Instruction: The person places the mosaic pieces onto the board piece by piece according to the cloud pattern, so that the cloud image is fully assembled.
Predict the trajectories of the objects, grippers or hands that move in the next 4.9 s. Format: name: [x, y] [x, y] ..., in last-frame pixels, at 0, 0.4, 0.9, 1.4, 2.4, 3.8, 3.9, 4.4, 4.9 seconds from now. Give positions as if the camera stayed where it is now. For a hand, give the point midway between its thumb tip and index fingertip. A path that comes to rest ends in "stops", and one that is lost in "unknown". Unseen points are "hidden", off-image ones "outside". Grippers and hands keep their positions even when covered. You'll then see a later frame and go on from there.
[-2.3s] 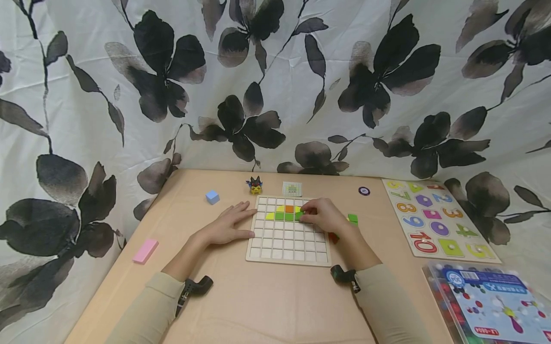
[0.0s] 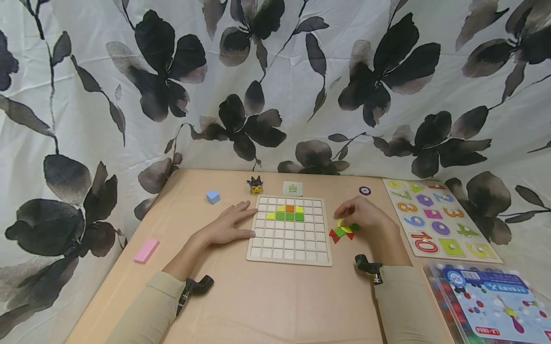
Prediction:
yellow quarter-circle tile: [340, 223] [339, 221] [338, 218] [326, 210] [308, 216] stops
right hand: [337, 220] [337, 221] [335, 220] [325, 209] [306, 217] [325, 205] [328, 205] [341, 213] [342, 223]

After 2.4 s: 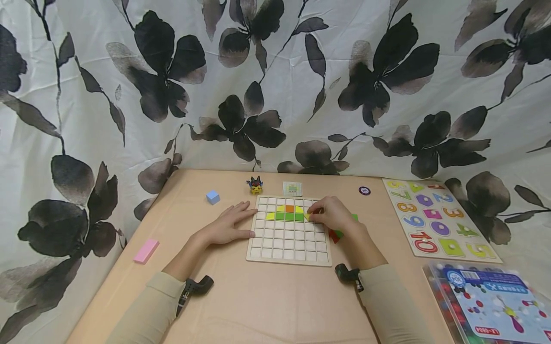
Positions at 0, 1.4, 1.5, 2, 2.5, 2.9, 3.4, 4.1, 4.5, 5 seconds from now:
yellow quarter-circle tile: [345, 222] [345, 222] [345, 222] [345, 222] [345, 223] [342, 221] [336, 218] [304, 208] [284, 211] [271, 220]
right hand: [306, 217] [325, 205] [328, 205] [341, 213] [342, 223] [339, 222] [333, 218] [302, 209] [284, 214] [269, 223]

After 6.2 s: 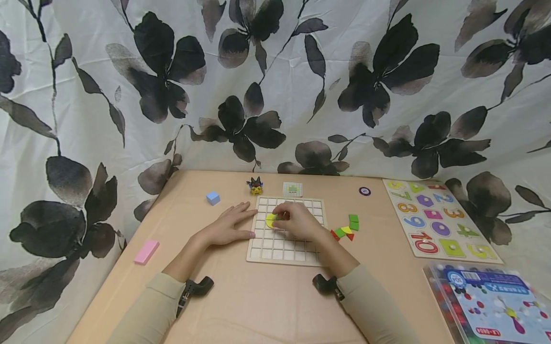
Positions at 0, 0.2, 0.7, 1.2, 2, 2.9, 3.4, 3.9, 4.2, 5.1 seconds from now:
green square tile: [354, 219] [354, 219] [354, 219] [354, 219] [352, 218] [353, 217] [352, 212] [333, 204] [323, 204] [289, 215]
right hand: [271, 221] [275, 216] [301, 200] [328, 194] [349, 217] [350, 218] [351, 207] [334, 203] [323, 204] [285, 218]

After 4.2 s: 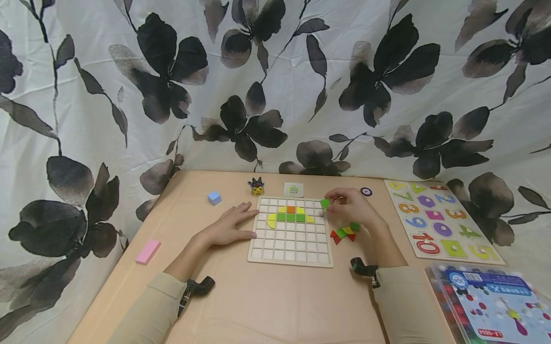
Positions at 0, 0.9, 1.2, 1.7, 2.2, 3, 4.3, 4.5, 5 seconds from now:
green square tile: [325, 204] [290, 215] [282, 220] [281, 225] stops
right hand: [324, 204] [287, 218] [281, 224] [279, 227] [280, 224] [310, 202] [351, 225] stops

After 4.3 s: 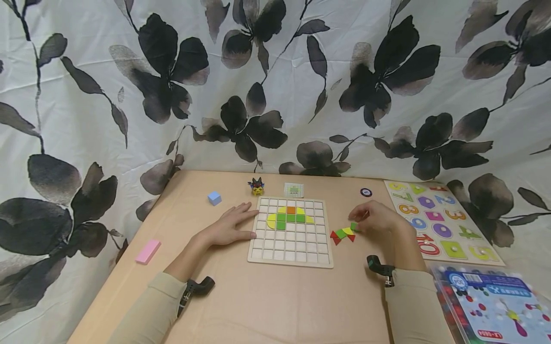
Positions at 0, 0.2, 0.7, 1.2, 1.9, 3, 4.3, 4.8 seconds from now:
green square tile: [354, 226] [354, 226] [354, 225] [355, 221] [337, 210] [302, 218] [291, 225] [290, 225]
right hand: [351, 224] [351, 226] [352, 227] [355, 219] [339, 211] [302, 220] [290, 229] [290, 227]

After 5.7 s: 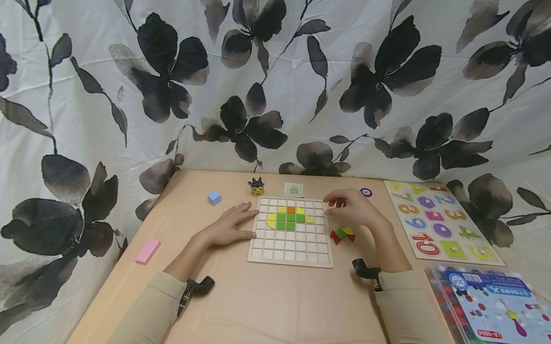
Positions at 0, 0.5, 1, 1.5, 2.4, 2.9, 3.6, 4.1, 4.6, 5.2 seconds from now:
green square tile: [341, 233] [341, 233] [340, 233] [339, 230] [335, 218] [322, 216] [304, 221] [301, 225] stops
right hand: [323, 208] [336, 218] [338, 233] [337, 233] [334, 217] [320, 213] [304, 223] [300, 228] [300, 229] [312, 209]

